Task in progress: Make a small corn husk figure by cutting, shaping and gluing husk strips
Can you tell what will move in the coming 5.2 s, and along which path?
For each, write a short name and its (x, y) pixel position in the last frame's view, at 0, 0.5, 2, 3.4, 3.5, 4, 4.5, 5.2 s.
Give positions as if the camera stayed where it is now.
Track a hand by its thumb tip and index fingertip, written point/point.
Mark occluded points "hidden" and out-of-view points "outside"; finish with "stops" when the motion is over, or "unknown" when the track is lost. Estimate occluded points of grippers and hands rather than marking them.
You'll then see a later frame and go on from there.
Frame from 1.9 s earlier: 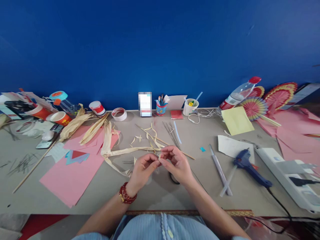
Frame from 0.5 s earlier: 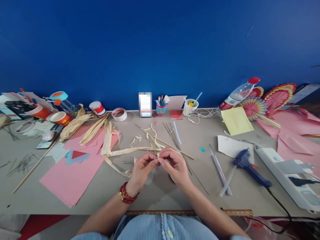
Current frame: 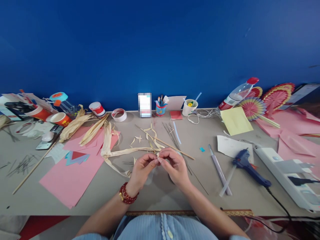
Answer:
left hand: (158, 160)/(158, 161) (156, 157)/(154, 157) (153, 157)/(152, 157) (154, 159)/(154, 157) (154, 159)/(154, 158) (155, 160)/(152, 160) stops
right hand: (161, 158)/(160, 161) (160, 158)/(159, 160) (158, 161)/(156, 164) (159, 162)/(158, 166) (159, 163)/(159, 166) (159, 164)/(158, 167) (158, 163)/(158, 168) (156, 163)/(157, 167)

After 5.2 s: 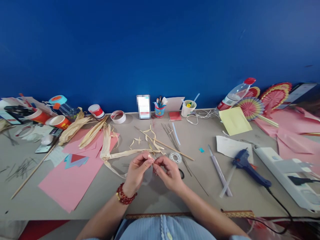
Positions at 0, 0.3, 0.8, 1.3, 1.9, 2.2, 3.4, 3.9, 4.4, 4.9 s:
small folded corn husk figure: (151, 158) (151, 157) (151, 157) (157, 165) (167, 192) (167, 197) (166, 196) (167, 196) (166, 197) (161, 183)
short narrow corn husk strip: (133, 143) (133, 143) (133, 143) (133, 143) (133, 143) (133, 143) (133, 143) (133, 143) (132, 144) (143, 143)
left hand: (151, 160)/(150, 162) (152, 159)/(151, 160) (152, 160)/(151, 162) (157, 164)/(156, 166) (171, 192)/(168, 194) (170, 198)/(167, 198) (170, 198)/(167, 197) (171, 198)/(166, 198) (168, 199)/(165, 200) (161, 180)/(159, 181)
right hand: (155, 165)/(155, 169) (156, 163)/(156, 168) (156, 164)/(156, 169) (163, 155)/(162, 157) (154, 153)/(152, 154) (147, 158)/(144, 158) (154, 136)/(151, 137) (155, 143)/(151, 144) (134, 141)/(131, 142) (139, 136)/(137, 137)

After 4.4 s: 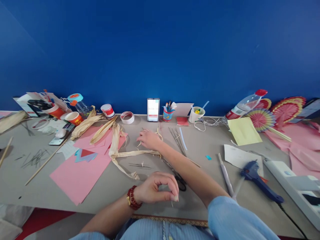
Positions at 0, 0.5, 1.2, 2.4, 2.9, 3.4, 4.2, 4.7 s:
small folded corn husk figure: (175, 198) (171, 184) (164, 161) (164, 160) stops
short narrow corn husk strip: (139, 144) (151, 144) (169, 156) (167, 155) stops
left hand: (179, 200)/(174, 201) (171, 181)/(169, 182) (165, 163)/(164, 164) (164, 161)/(163, 162) (164, 162)/(163, 162) stops
right hand: (142, 142)/(138, 142) (149, 137)/(146, 137) (173, 158)/(172, 156) (171, 157)/(170, 154) (170, 157)/(170, 155) (170, 157)/(170, 155) (166, 161)/(166, 163) (166, 160)/(166, 163)

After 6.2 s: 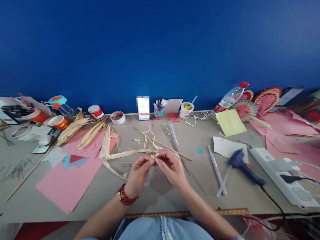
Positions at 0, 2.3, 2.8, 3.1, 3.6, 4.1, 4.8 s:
blue hot glue gun: (240, 163) (199, 179) (179, 177) (177, 177) (175, 176) (176, 177) (179, 176)
right hand: (158, 159)/(157, 160) (192, 181)/(187, 178) (177, 183)/(172, 178) (177, 183)/(172, 176) (176, 182)/(172, 177) (175, 184)/(171, 179) (175, 184)/(170, 185)

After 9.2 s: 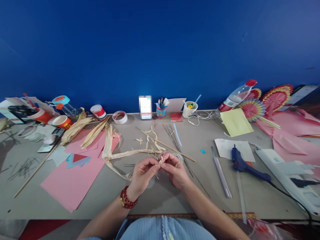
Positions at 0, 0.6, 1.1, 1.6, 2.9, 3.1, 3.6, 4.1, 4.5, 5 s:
small folded corn husk figure: (160, 164) (157, 160) stops
left hand: (159, 165)/(159, 169) (156, 161)/(156, 162) stops
right hand: (162, 164)/(164, 165) (162, 163)/(162, 162) (158, 165)/(159, 167) (158, 163)/(160, 166) (158, 166)/(159, 168) (157, 166)/(159, 169) (157, 166)/(158, 168) (156, 167)/(159, 169) stops

